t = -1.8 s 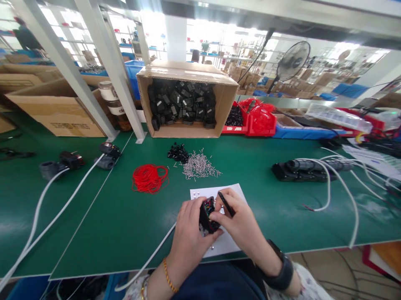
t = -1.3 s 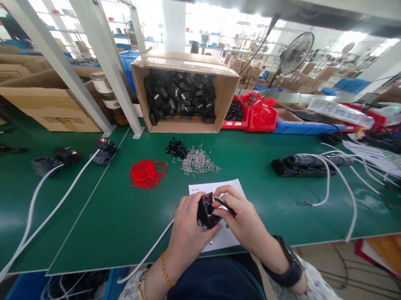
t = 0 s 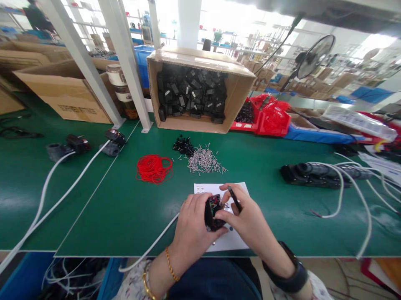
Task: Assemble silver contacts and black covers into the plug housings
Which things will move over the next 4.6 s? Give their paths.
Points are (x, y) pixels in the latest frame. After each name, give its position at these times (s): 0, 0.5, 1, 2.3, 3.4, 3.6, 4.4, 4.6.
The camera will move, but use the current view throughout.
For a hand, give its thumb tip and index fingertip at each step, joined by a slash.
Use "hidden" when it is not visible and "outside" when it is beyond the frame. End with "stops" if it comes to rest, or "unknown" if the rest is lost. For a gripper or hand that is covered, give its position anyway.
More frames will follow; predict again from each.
black plug housing with white cable: (214, 212) (192, 220) (201, 220) (200, 220) (198, 200) stops
metal tweezers: (235, 199) (246, 212) (235, 194) (233, 195) (235, 202) stops
left hand: (224, 226)/(214, 196) (199, 237)/(198, 210) (210, 239)/(203, 198) (210, 237)/(204, 200) (205, 219)/(194, 185) stops
right hand: (218, 209)/(221, 204) (274, 190)/(241, 204) (221, 190)/(223, 192) (221, 191)/(222, 195) (223, 198)/(224, 200) (223, 199)/(224, 200) (221, 198)/(221, 200) (221, 199)/(220, 200)

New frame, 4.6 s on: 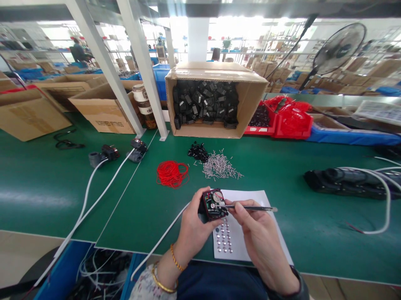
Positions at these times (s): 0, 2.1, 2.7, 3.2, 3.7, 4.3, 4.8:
black plug housing with white cable: (214, 204) hidden hidden (225, 198) (238, 208) (236, 208) (228, 206)
metal tweezers: (251, 208) (233, 117) (251, 137) (276, 166) hidden hidden (246, 194)
black plastic cover: hidden (230, 122) (283, 181) (276, 183) (249, 201) (245, 202) (235, 203)
right hand: (237, 203)/(237, 205) (228, 124)/(233, 126) (288, 175)/(296, 170) (280, 172)/(266, 168) (251, 200)/(239, 184) (249, 201)/(237, 186) (241, 201)/(237, 183)

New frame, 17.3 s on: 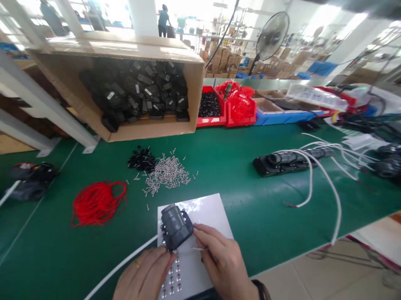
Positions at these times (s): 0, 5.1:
black plug housing with white cable: (31, 181) (154, 254)
left hand: (162, 270)/(170, 259) (155, 272)/(139, 237)

